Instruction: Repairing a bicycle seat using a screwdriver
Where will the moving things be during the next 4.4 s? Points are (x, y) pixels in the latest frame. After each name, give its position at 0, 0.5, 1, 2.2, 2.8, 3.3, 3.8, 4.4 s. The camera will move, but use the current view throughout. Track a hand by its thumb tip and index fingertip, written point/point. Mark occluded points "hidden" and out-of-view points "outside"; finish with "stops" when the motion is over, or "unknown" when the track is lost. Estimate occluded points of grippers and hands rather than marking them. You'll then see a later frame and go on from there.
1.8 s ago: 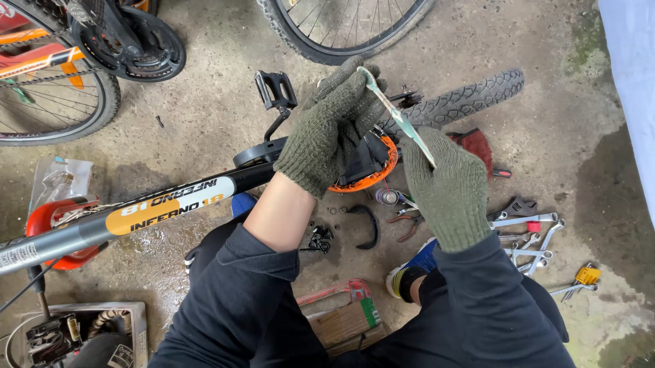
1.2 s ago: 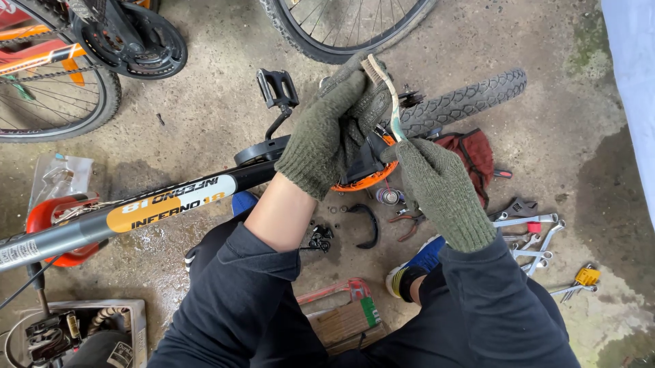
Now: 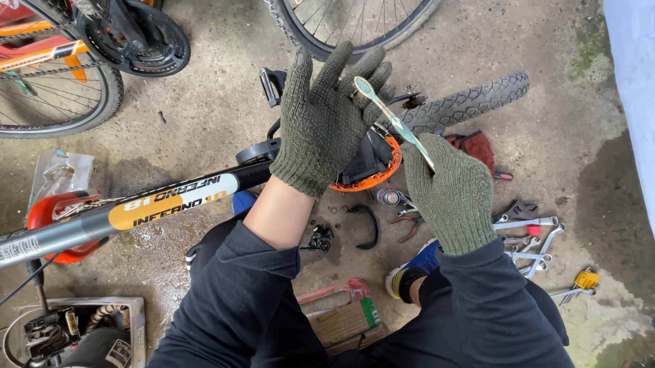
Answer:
white and green toothbrush: (394, 120) (399, 118) (401, 117) (384, 125) (405, 115) (424, 106) (420, 106) (414, 109)
left hand: (297, 58)/(347, 43) (301, 60)/(347, 43) (305, 58)/(347, 43) (305, 58)/(354, 42) (337, 95)/(354, 40) (365, 84)/(368, 44) (367, 80)/(370, 66) (379, 83)/(376, 46)
right hand: (412, 150)/(417, 139) (418, 148)/(422, 136) (421, 150)/(425, 132) (403, 157)/(411, 146) (422, 145)/(427, 133) (427, 140)/(434, 144) (421, 147)/(433, 131) (419, 146)/(424, 141)

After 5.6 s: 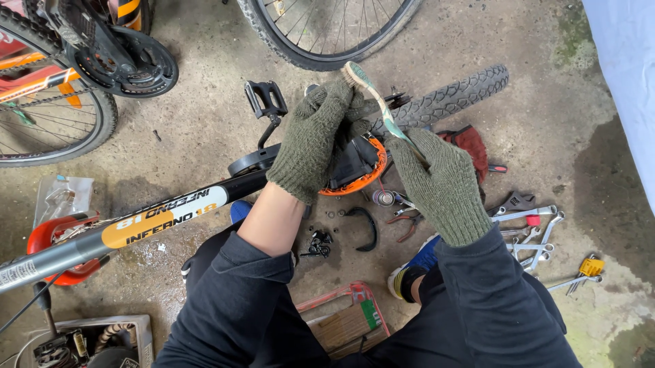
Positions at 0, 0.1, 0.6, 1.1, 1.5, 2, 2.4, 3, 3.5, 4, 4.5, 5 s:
white and green toothbrush: (387, 112) (390, 110) (377, 112) (374, 112) (372, 112) (372, 113) (368, 114) stops
left hand: (350, 94)/(358, 91) (359, 91)/(364, 93) (330, 94)/(343, 90) (343, 91)/(350, 93) (332, 99)/(351, 97) (343, 92)/(357, 100) (342, 85)/(350, 100) (325, 81)/(336, 80) (341, 91)/(356, 102) (317, 80)/(325, 79) (317, 87)/(343, 89) (335, 87)/(342, 103)
right hand: (397, 151)/(399, 138) (399, 146)/(401, 132) (382, 152)/(386, 142) (383, 154)/(383, 147) (379, 159)/(378, 146) (375, 158)/(378, 143) (373, 158)/(376, 150) (371, 159)/(376, 145) (373, 159)/(378, 158) (369, 163)/(372, 154) (369, 164)/(371, 156) (366, 164)/(370, 160)

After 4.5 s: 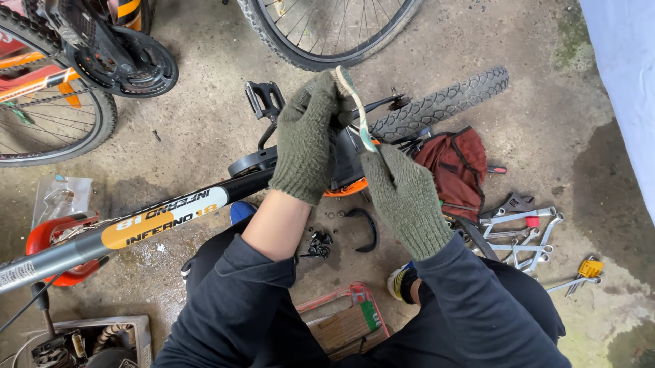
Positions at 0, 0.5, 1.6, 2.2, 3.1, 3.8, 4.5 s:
left hand: (316, 87)/(342, 89) (334, 87)/(341, 103) (330, 83)/(337, 90) (342, 94)/(352, 108) (330, 93)/(338, 103) (355, 99)/(358, 116) (342, 97)/(349, 115)
right hand: (368, 164)/(370, 156) (365, 164)/(369, 160) (357, 172)/(361, 156) (365, 165)/(368, 153) (357, 176)/(364, 155) (365, 171)/(369, 155) (357, 178)/(364, 161)

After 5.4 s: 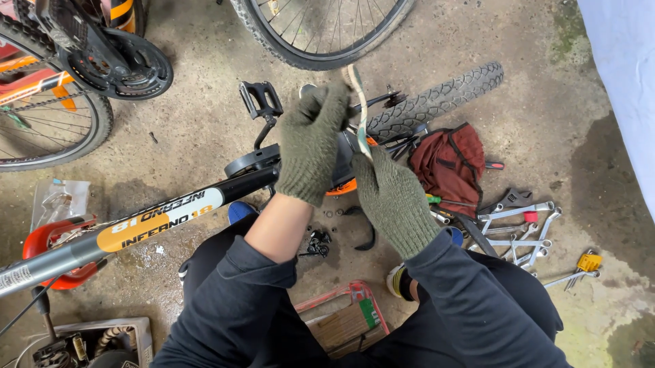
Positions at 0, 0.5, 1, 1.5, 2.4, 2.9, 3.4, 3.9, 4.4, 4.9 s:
left hand: (340, 85)/(343, 106) (337, 90)/(340, 103) (353, 92)/(356, 109) (341, 82)/(346, 100) (342, 83)/(348, 108) (348, 84)/(354, 105) (336, 84)/(342, 101) (349, 90)/(351, 104) (356, 82)/(359, 108) (334, 84)/(338, 101)
right hand: (361, 168)/(368, 154) (357, 174)/(362, 151) (362, 167)/(367, 154) (358, 167)/(365, 161) (343, 167)/(359, 166) (361, 163)/(365, 155) (363, 180)/(357, 159) (361, 168)/(362, 149) (364, 163)/(368, 156) (356, 171)/(365, 160)

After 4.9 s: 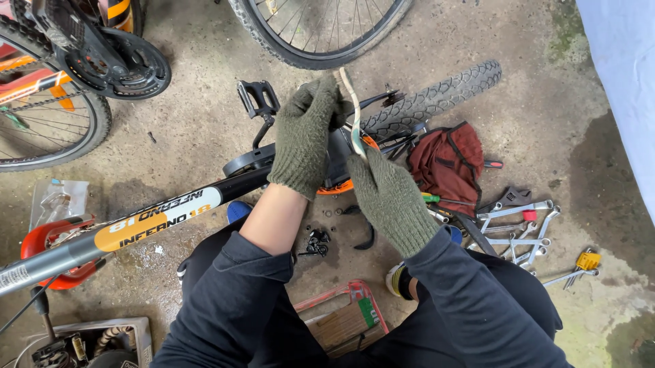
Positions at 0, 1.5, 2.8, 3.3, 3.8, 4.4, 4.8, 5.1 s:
left hand: (330, 81)/(335, 99) (340, 88)/(348, 108) (335, 91)/(344, 106) (347, 90)/(349, 114) (344, 100)/(352, 114) (343, 92)/(349, 110) (329, 84)/(336, 107) (336, 85)/(343, 99)

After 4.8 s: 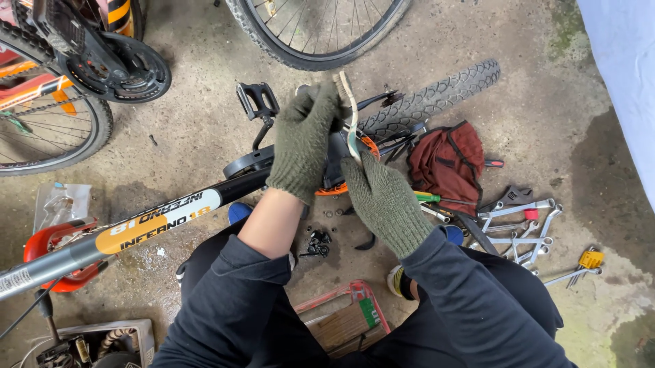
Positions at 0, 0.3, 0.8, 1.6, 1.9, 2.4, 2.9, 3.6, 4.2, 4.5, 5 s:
white and green toothbrush: (354, 119) (361, 115) (366, 114) (360, 109) (348, 118) (353, 116) (357, 115) (367, 112) (348, 120) (361, 115) (360, 118)
left hand: (329, 84)/(335, 107) (336, 85)/(342, 99) (348, 92)/(352, 102) (341, 91)/(347, 97) (314, 80)/(322, 90) (322, 81)/(329, 95) (328, 79)/(334, 97) (359, 98)/(360, 115) (307, 79)/(322, 101) (334, 94)/(344, 98) (333, 84)/(341, 104)
right hand: (351, 173)/(356, 160) (343, 170)/(357, 163) (358, 167)/(363, 145) (357, 166)/(363, 159) (346, 172)/(357, 153) (352, 169)/(360, 154) (346, 176)/(358, 152) (360, 166)/(367, 162) (353, 173)/(363, 154) (357, 171)/(363, 150) (357, 174)/(361, 149)

